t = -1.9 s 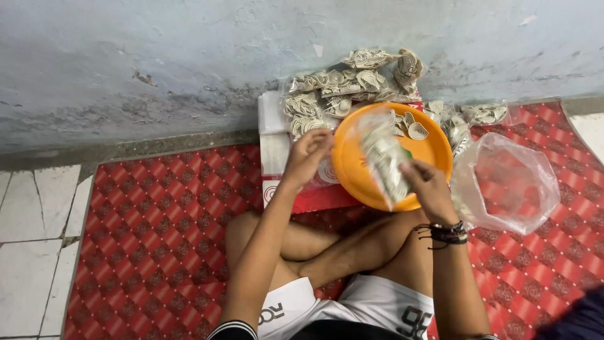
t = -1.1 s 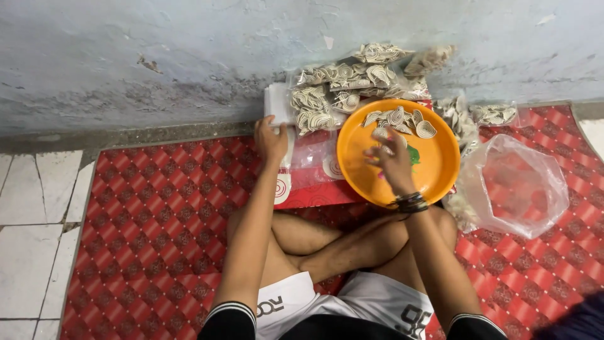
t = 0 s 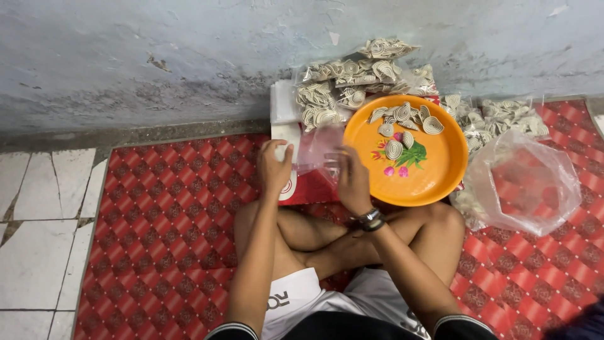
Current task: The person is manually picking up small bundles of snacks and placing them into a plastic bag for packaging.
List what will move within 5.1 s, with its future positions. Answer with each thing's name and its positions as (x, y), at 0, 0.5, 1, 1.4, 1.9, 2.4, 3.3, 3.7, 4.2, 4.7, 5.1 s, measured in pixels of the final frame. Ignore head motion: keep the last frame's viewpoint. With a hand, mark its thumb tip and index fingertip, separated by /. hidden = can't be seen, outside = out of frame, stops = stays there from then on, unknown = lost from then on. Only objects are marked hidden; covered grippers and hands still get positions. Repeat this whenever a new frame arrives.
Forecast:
small clear plastic bag: (319, 151) (347, 149) (332, 156) (342, 158) (354, 164) (364, 179) (349, 169) stops
pair of striped spiral crackers: (399, 145) (399, 145) (399, 145) (399, 145) (399, 145) (399, 145) (382, 149) (367, 156) hidden hidden hidden
striped spiral cracker: (386, 129) (386, 129) (386, 129) (386, 129) (386, 129) (386, 129) (386, 129) (386, 129) (386, 129) (362, 157) (354, 155)
left hand: (291, 147)/(287, 144) (337, 168)/(331, 155) (344, 167)/(339, 161) (354, 170)/(349, 166) (363, 179)/(361, 173) (360, 196)/(375, 157) (360, 178)/(347, 149) (358, 174)/(340, 150) (352, 174)/(339, 152) (357, 175)/(339, 150) (357, 175)/(339, 149)
right hand: (341, 157)/(334, 146) (367, 157)/(397, 143) (347, 177)/(342, 160) (358, 177)/(353, 163) (367, 174)/(363, 164) (363, 201)/(365, 179) (378, 157)/(379, 147) (367, 165)/(372, 141) (352, 173)/(352, 156) (375, 166)/(375, 155) (362, 160)/(359, 140)

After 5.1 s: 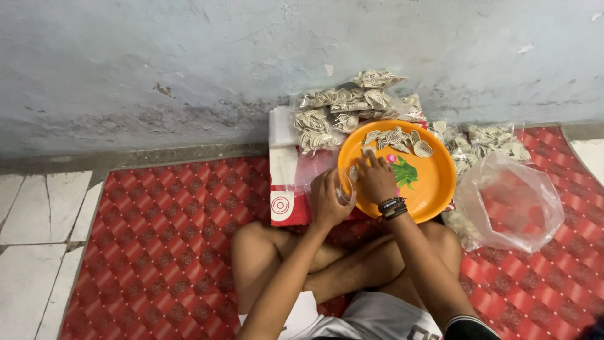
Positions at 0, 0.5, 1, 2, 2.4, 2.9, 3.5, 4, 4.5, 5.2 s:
small clear plastic bag: (344, 189) (347, 188) (347, 187) (351, 189) (350, 194) (350, 191) (350, 192) (345, 192) (345, 201) (365, 197)
striped spiral cracker: (353, 174) (351, 183) (366, 177) (355, 179) (349, 189) hidden hidden hidden hidden hidden
striped spiral cracker: (368, 151) (368, 151) (368, 151) (368, 151) (368, 151) (353, 156) (352, 170) (326, 183) hidden hidden
left hand: (356, 193)/(338, 168) (354, 194)/(340, 167) (369, 209)/(340, 162) (370, 203)/(348, 162) (366, 203)/(347, 165) (368, 203)/(349, 165) (366, 201)/(344, 166) (358, 198)/(338, 166) (357, 198)/(350, 173) (386, 208)/(384, 174)
right hand: (359, 178)/(356, 159) (353, 189)/(344, 178) (369, 183)/(374, 179) (358, 185)/(367, 172) (354, 190)/(350, 185) (356, 172)/(349, 165) (367, 184)/(363, 177) (351, 198)/(350, 185) (343, 201)/(344, 207) (369, 202)/(368, 211)

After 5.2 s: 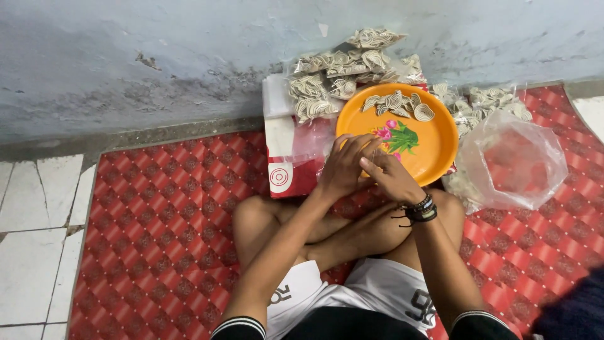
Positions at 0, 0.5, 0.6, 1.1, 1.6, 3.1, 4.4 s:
small clear plastic bag: (363, 162) (365, 158) (364, 156) (366, 152) (362, 151) (349, 145) (346, 144)
left hand: (385, 173)/(382, 138) (371, 165)/(368, 131) (368, 163)/(361, 129) (369, 162)/(366, 128) (366, 158)/(350, 124) (356, 157)/(334, 127) (352, 152)/(329, 126)
right hand: (367, 167)/(366, 178) (366, 163)/(369, 173) (367, 165)/(368, 164) (368, 158)/(360, 167) (372, 152)/(363, 162) (364, 113)/(364, 108) (369, 111)/(370, 108)

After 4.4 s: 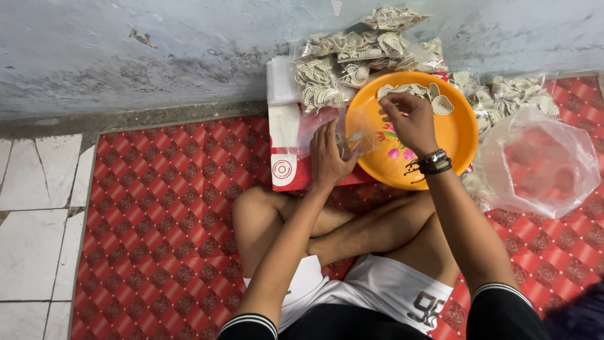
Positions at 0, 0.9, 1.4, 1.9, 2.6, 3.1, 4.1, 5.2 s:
striped spiral cracker: (385, 92) (381, 99) (376, 102) (368, 108) (366, 109) (365, 112) (370, 117) (376, 126)
right hand: (383, 103)/(384, 100) (373, 106)/(378, 101) (378, 113)/(376, 107) (373, 110)/(371, 111) (372, 114)/(367, 111) (371, 115)/(366, 111) (368, 124)/(366, 121) (379, 133)/(379, 128)

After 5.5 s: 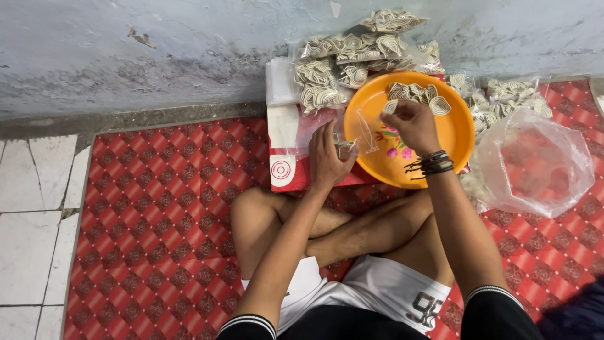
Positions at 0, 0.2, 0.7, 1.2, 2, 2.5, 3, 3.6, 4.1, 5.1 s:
striped spiral cracker: (390, 107) (383, 109) (384, 109) (388, 111) (383, 118) (379, 122) (362, 130) (346, 151) hidden hidden
small stack of spiral crackers: hidden hidden hidden hidden (412, 92) (412, 92) (412, 92) (412, 92) (409, 90) (393, 121)
left hand: (357, 147)/(336, 119) (357, 147)/(335, 119) (358, 146)/(335, 119) (358, 145)/(335, 119) (359, 145)/(335, 118) (363, 148)/(336, 118) (372, 159)/(340, 115) (368, 161)/(345, 118) (371, 167)/(346, 117) (369, 151)/(348, 112)
right hand: (382, 119)/(391, 113) (386, 109)/(400, 107) (380, 116)/(387, 108) (380, 121)/(390, 110) (378, 128)/(382, 114) (372, 131)/(373, 120) (369, 134)/(371, 116) (364, 144)/(360, 130) (394, 110)/(406, 77) (392, 129)/(394, 121)

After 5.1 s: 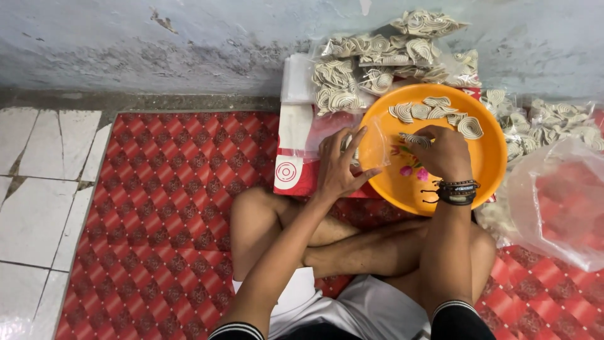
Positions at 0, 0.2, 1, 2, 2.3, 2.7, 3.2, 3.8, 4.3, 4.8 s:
small stack of spiral crackers: (415, 140) (418, 135) (384, 141) (359, 155) stops
striped spiral cracker: (402, 112) (402, 112) (402, 112) (402, 112) (402, 112) (402, 112) (400, 109) (393, 134) (388, 131) (387, 130)
right hand: (414, 147)/(418, 138) (418, 142)/(422, 131) (394, 153)/(390, 134) (383, 148)/(378, 144) (395, 136)/(388, 132) (404, 149)/(396, 131) (396, 146)/(383, 120) (399, 140)/(390, 115) (404, 140)/(407, 132) (393, 146)/(390, 142)

